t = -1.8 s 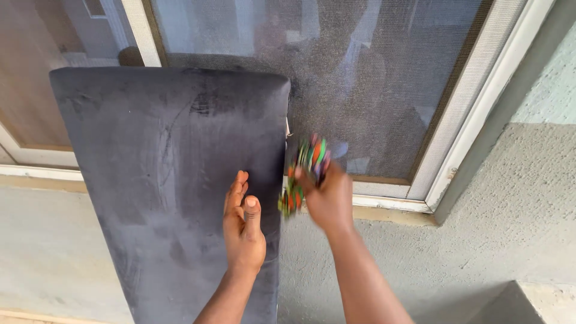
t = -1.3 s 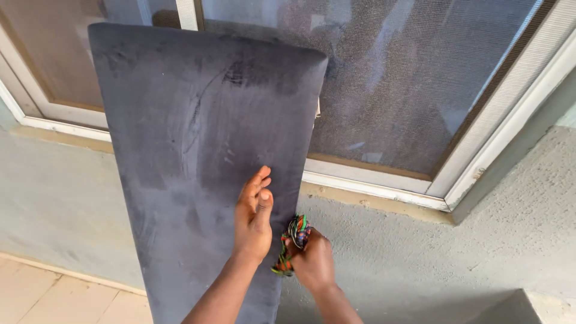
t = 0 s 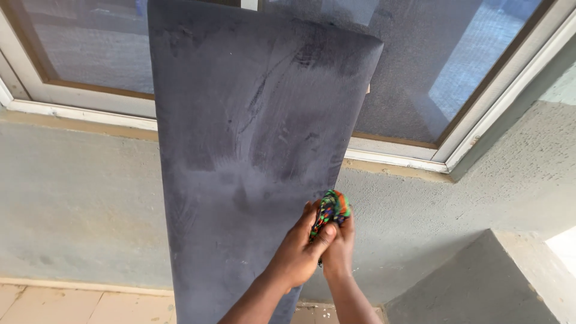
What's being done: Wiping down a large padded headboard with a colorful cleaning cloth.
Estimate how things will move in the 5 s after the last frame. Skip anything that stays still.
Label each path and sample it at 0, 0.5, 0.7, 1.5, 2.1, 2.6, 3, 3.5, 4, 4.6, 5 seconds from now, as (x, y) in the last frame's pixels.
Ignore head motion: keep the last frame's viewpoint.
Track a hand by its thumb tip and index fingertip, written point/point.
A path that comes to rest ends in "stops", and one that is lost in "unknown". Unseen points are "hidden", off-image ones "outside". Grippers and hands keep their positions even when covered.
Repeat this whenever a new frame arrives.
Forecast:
colorful patterned cleaning cloth: (331, 211) (304, 219) (345, 178) (357, 147) (336, 121) (268, 179) (216, 196) (145, 122) (107, 42) (131, 99) (148, 227)
left hand: (331, 226)/(321, 199) (281, 247)/(280, 205) (267, 221)/(280, 189) (274, 185)/(287, 188) (263, 176)/(266, 178) (203, 167)/(210, 168) (180, 171)/(184, 167) (123, 159)/(161, 160) (124, 163)/(159, 166) (89, 157)/(133, 156) (83, 162)/(126, 159)
right hand: (331, 221)/(333, 206) (300, 228)/(307, 209) (361, 181)/(369, 159) (356, 171)/(358, 156) (347, 133)/(345, 107) (280, 180)/(277, 167) (226, 207)/(220, 190) (159, 142)/(150, 134) (128, 54)/(114, 45) (147, 101)/(135, 97) (151, 229)/(149, 229)

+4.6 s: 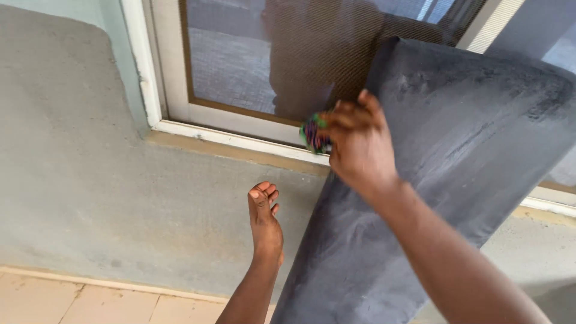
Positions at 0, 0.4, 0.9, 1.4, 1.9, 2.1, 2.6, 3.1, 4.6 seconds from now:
colorful patterned cleaning cloth: (316, 132) (280, 262) (316, 200) (324, 134) (319, 255) (412, 137) (394, 237) (382, 266) (529, 197)
left hand: (251, 193)/(268, 184) (245, 198)/(260, 187) (269, 197)/(293, 191) (253, 206)/(276, 199) (258, 208)/(271, 196) (289, 209)/(301, 201) (323, 211)/(334, 214) (365, 207)/(371, 218) (462, 228)/(455, 240)
right hand: (338, 137)/(320, 130) (286, 266)/(280, 264) (317, 223)/(306, 212) (333, 161)/(324, 143) (325, 247)/(314, 229) (428, 166)/(431, 130) (407, 228)/(405, 223) (402, 269)/(386, 263) (537, 213)/(546, 193)

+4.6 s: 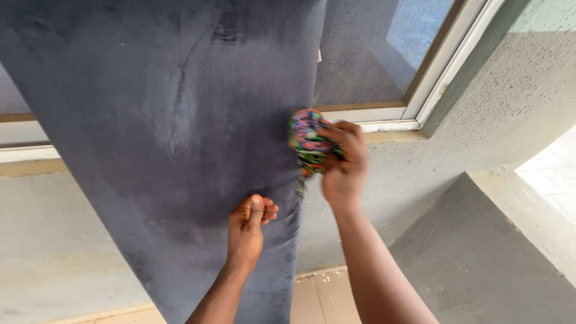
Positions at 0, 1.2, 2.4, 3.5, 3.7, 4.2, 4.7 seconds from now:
colorful patterned cleaning cloth: (311, 142) (296, 231) (174, 263) outside (50, 155) (52, 189) (118, 261)
left hand: (257, 195)/(272, 206) (238, 207)/(256, 222) (64, 251)/(106, 261) (33, 205)/(88, 208) (32, 205)/(82, 209) (45, 208)/(87, 211) (1, 226)/(41, 223)
right hand: (326, 156)/(321, 133) (304, 235)/(300, 217) (181, 273)/(182, 251) (8, 141)/outside (48, 203)/(24, 167) (52, 223)/(35, 202) (97, 289)/(102, 277)

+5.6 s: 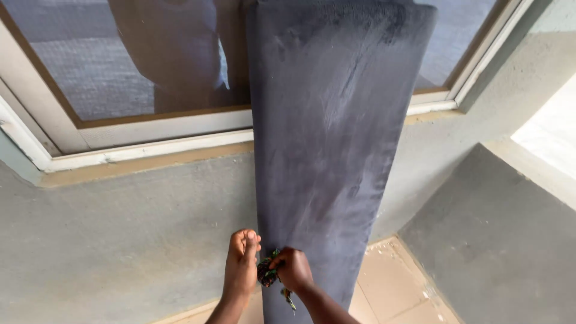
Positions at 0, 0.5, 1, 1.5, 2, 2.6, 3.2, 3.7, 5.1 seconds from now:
colorful patterned cleaning cloth: (271, 270) (301, 188) (340, 221) (299, 229) (349, 297) (358, 270) (367, 268) (362, 255) (417, 154)
left hand: (251, 231)/(255, 233) (276, 238)/(280, 240) (301, 226)/(304, 234) (282, 222)/(285, 220) (271, 208)/(277, 213) (344, 259)/(347, 253) (355, 238)/(365, 251) (367, 244)/(345, 216) (361, 226)/(351, 212)
right hand: (282, 267)/(272, 266) (310, 207)/(302, 187) (348, 223)/(346, 209) (296, 240)/(301, 226) (360, 302)/(356, 296) (365, 273)/(360, 257) (366, 266)/(352, 258) (365, 273)/(354, 240) (410, 159)/(425, 151)

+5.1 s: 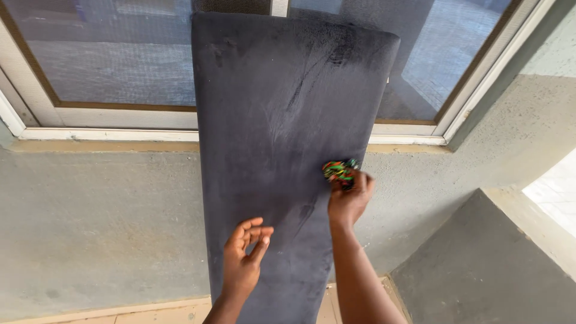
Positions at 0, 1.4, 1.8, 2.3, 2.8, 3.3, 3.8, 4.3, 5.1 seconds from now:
colorful patterned cleaning cloth: (340, 173) (355, 154) (345, 183) (318, 196) (275, 205) (269, 228) (242, 219) (218, 193) (208, 245)
left hand: (268, 236)/(262, 221) (278, 226)/(274, 199) (274, 228)/(268, 203) (268, 229)/(261, 207) (274, 226)/(257, 198) (270, 262)/(253, 235) (260, 278)/(223, 242) (242, 273)/(206, 240) (192, 303)/(183, 254)
right hand: (334, 177)/(348, 172) (355, 169)/(356, 155) (346, 196)/(350, 186) (323, 211)/(321, 198) (282, 215)/(279, 208) (275, 234)/(272, 230) (253, 228)/(238, 225) (235, 198)/(218, 190) (218, 252)/(210, 245)

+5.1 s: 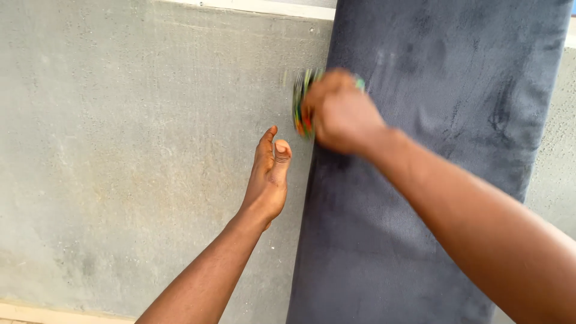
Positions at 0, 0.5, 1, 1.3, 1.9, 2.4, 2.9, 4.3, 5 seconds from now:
colorful patterned cleaning cloth: (311, 102) (295, 192) (292, 203) (312, 90) (305, 144) (297, 166) (358, 179) (476, 156) (509, 221)
left hand: (284, 144)/(270, 128) (275, 132)/(267, 111) (263, 130)/(266, 121) (256, 133)/(263, 120) (275, 147)/(272, 134) (269, 147)/(262, 131) (340, 177)/(326, 146) (381, 208)/(357, 173) (449, 249)/(456, 179)
right hand: (323, 116)/(310, 113) (302, 221)/(288, 219) (299, 235)/(280, 230) (323, 123)/(304, 112) (313, 176)/(300, 163) (298, 202)/(288, 192) (368, 203)/(353, 193) (479, 183)/(472, 170) (505, 239)/(495, 224)

